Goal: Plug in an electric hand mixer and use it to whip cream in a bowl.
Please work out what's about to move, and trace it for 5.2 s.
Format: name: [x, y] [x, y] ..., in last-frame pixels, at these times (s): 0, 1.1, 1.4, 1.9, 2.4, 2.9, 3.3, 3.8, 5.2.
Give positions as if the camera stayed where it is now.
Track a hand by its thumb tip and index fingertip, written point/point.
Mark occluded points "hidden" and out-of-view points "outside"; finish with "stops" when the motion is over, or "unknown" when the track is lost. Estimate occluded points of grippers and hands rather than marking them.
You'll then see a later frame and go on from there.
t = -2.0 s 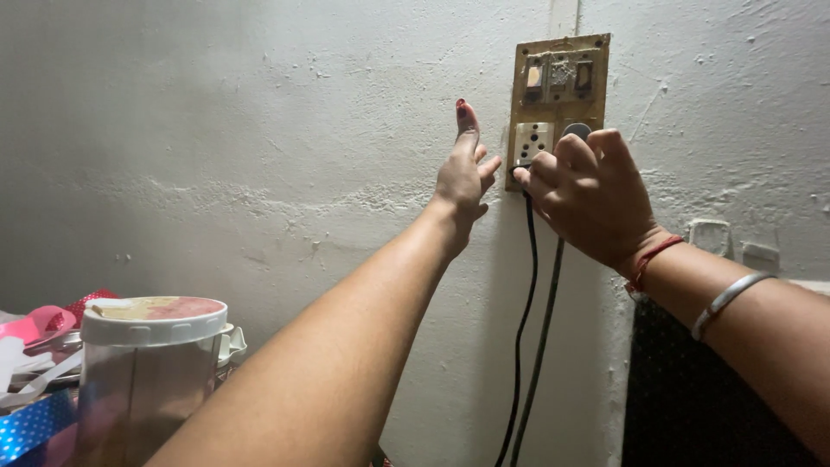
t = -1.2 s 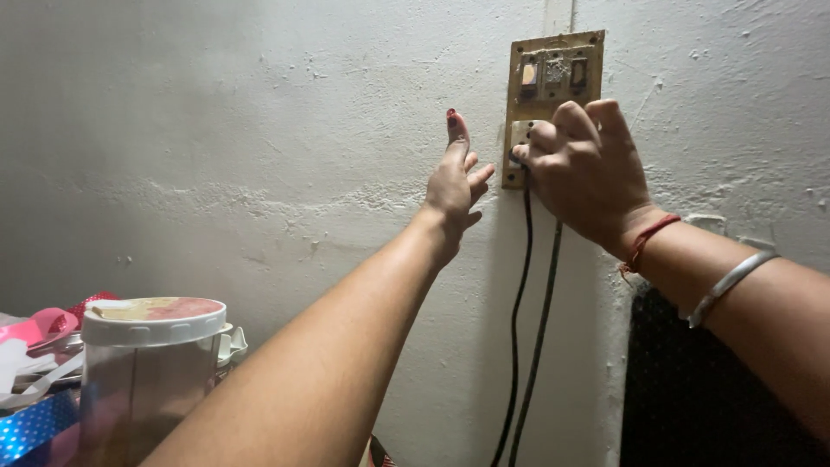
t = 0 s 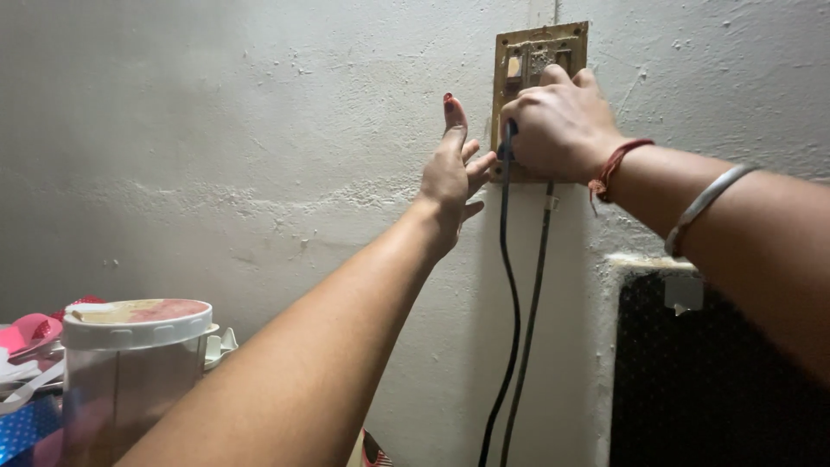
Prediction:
left hand: [451, 105]/[467, 139] [453, 107]/[471, 140] [470, 118]/[487, 143] [503, 134]/[507, 150] [507, 132]/[496, 155] [504, 145]/[491, 140] [545, 93]/[524, 64] [478, 54]/[448, 25] [524, 86]/[485, 62]
right hand: [519, 146]/[510, 129] [517, 134]/[525, 134] [508, 138]/[531, 135] [517, 142]/[519, 138] [514, 135]/[521, 141] [522, 143]/[521, 133] [571, 84]/[555, 69] [619, 67]/[565, 41] [617, 89]/[586, 66]

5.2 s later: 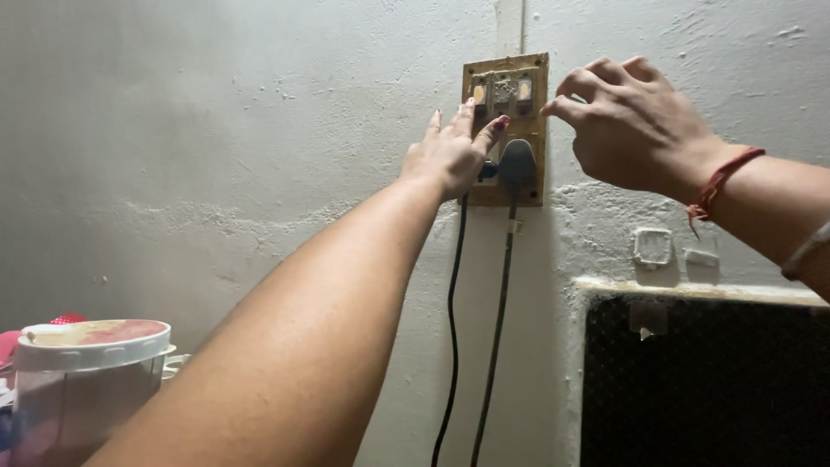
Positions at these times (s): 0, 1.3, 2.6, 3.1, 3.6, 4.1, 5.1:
black power plug with cord: [486, 169] [467, 179] hidden [769, 376] [769, 376] [769, 376] hidden
left hand: [503, 125]/[467, 101] [421, 102]/[424, 116] [549, 188]/[514, 146] outside/[739, 370] unknown
right hand: [589, 129]/[559, 107] [468, 152]/[485, 165] [531, 260]/[541, 183] outside/[740, 406] unknown

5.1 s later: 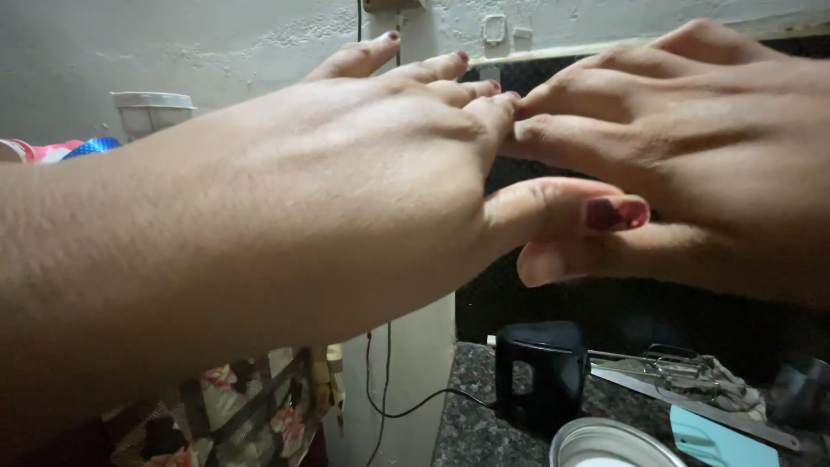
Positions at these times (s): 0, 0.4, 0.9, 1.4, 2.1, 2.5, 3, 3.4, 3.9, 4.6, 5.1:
left hand: [513, 247]/[564, 200] [454, 287]/[571, 229] [503, 289]/[548, 238] [508, 328]/[510, 237] [490, 328]/[564, 279] [433, 367]/[562, 283] [465, 315]/[504, 249] [577, 358]/[666, 302] [500, 325]/[614, 281] outside outside
right hand: [546, 274]/[514, 126] [550, 301]/[517, 149] [568, 301]/[515, 155] [557, 378]/[509, 211] [547, 370]/[501, 215] [564, 374]/[514, 219] [587, 361]/[519, 217] [611, 377]/[526, 223] [585, 351]/[517, 205] [417, 29]/outside outside

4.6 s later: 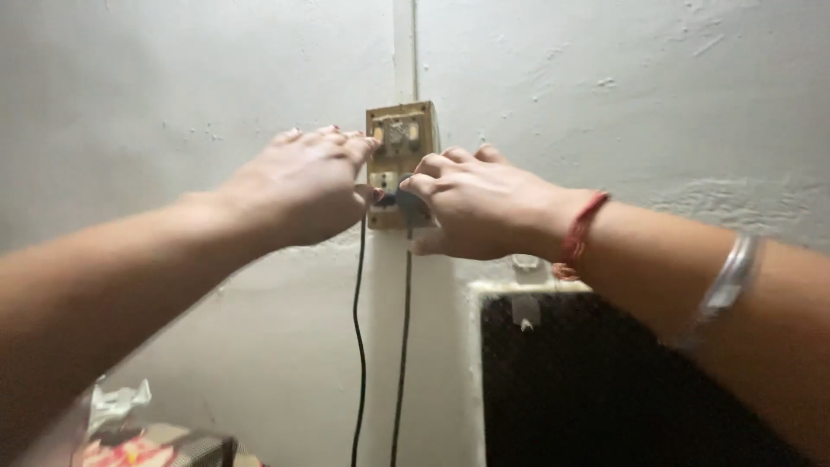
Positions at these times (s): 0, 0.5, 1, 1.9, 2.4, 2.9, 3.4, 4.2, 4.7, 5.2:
left hand: [369, 193]/[365, 141] [337, 164]/[328, 145] [350, 147]/[340, 127] [373, 139]/[361, 111] [377, 141]/[358, 116] [384, 150]/[365, 119] [476, 190]/[448, 146] outside/[754, 295] outside outside
right hand: [416, 255]/[414, 191] [380, 151]/[384, 134] [361, 147]/[379, 136] [379, 158]/[375, 136] [382, 164]/[378, 135] [400, 160]/[397, 135] [523, 196]/[501, 154] outside outside outside

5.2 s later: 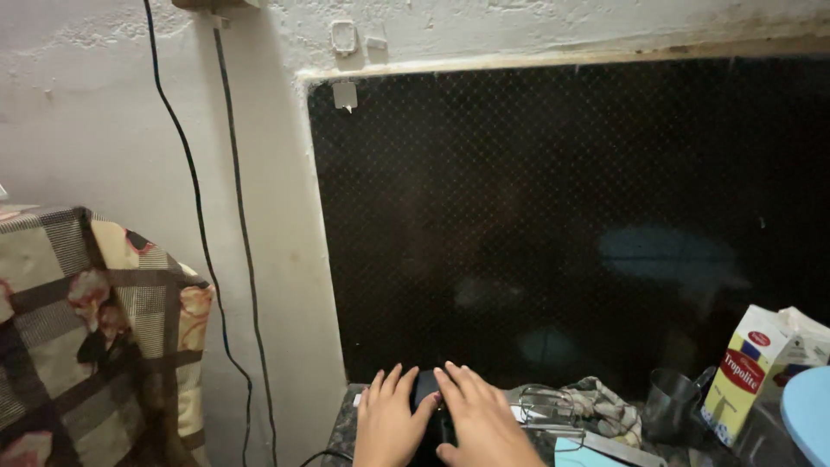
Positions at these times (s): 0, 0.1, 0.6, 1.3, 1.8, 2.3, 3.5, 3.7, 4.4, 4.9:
black electric hand mixer: [428, 418] [427, 418] [421, 422] [410, 426] [401, 442] [420, 432] [403, 446] [402, 451] [404, 451] [401, 458]
left hand: [433, 395]/[410, 370] [435, 400]/[412, 374] [435, 406]/[401, 389] [391, 377]/[386, 395] [340, 378]/[339, 403] [332, 338]/[363, 333] [393, 396]/[388, 426] [390, 399]/[386, 422] [383, 393]/[382, 411] [341, 398]/[379, 418]
right hand: [443, 454]/[438, 371] [442, 455]/[436, 371] [441, 454]/[422, 383] [433, 450]/[423, 366] [395, 386]/[397, 377] [344, 352]/[323, 334] outside/[397, 387] outside/[395, 382] outside/[413, 370] [376, 427]/[370, 398]

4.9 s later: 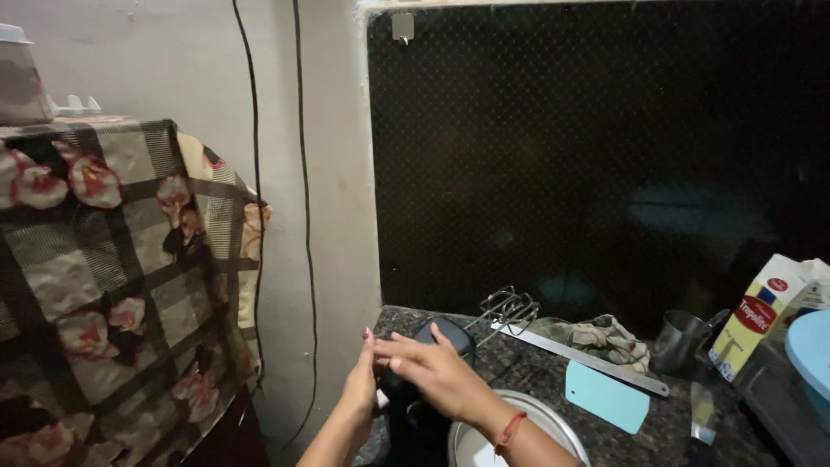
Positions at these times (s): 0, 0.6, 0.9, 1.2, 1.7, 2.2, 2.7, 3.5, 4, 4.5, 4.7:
black electric hand mixer: [421, 389] [432, 379] [434, 381] [436, 382] [446, 381] [432, 378] [431, 383] [430, 386] [423, 379] [411, 387] [412, 394]
steel bowl of cream: [514, 442] [514, 442] [507, 438] [508, 439] [518, 436] [513, 421] [522, 429] [524, 439] [517, 464] stops
left hand: [367, 335]/[401, 358] [406, 345]/[420, 374] [404, 348]/[416, 383] [404, 355]/[413, 379] [465, 358]/[421, 321] [460, 367]/[413, 319] [456, 362]/[414, 322] [455, 372]/[423, 302] [452, 362]/[434, 296] [427, 369]/[413, 303] [430, 373]/[413, 308]
right hand: [400, 361]/[395, 336] [456, 363]/[480, 315] [512, 401]/[507, 380] [512, 407]/[508, 392] [520, 398]/[511, 386] [529, 386]/[527, 374] [531, 383]/[535, 374] [515, 384]/[514, 365] [493, 364]/[501, 339] [474, 352]/[481, 312] [472, 356]/[479, 313]

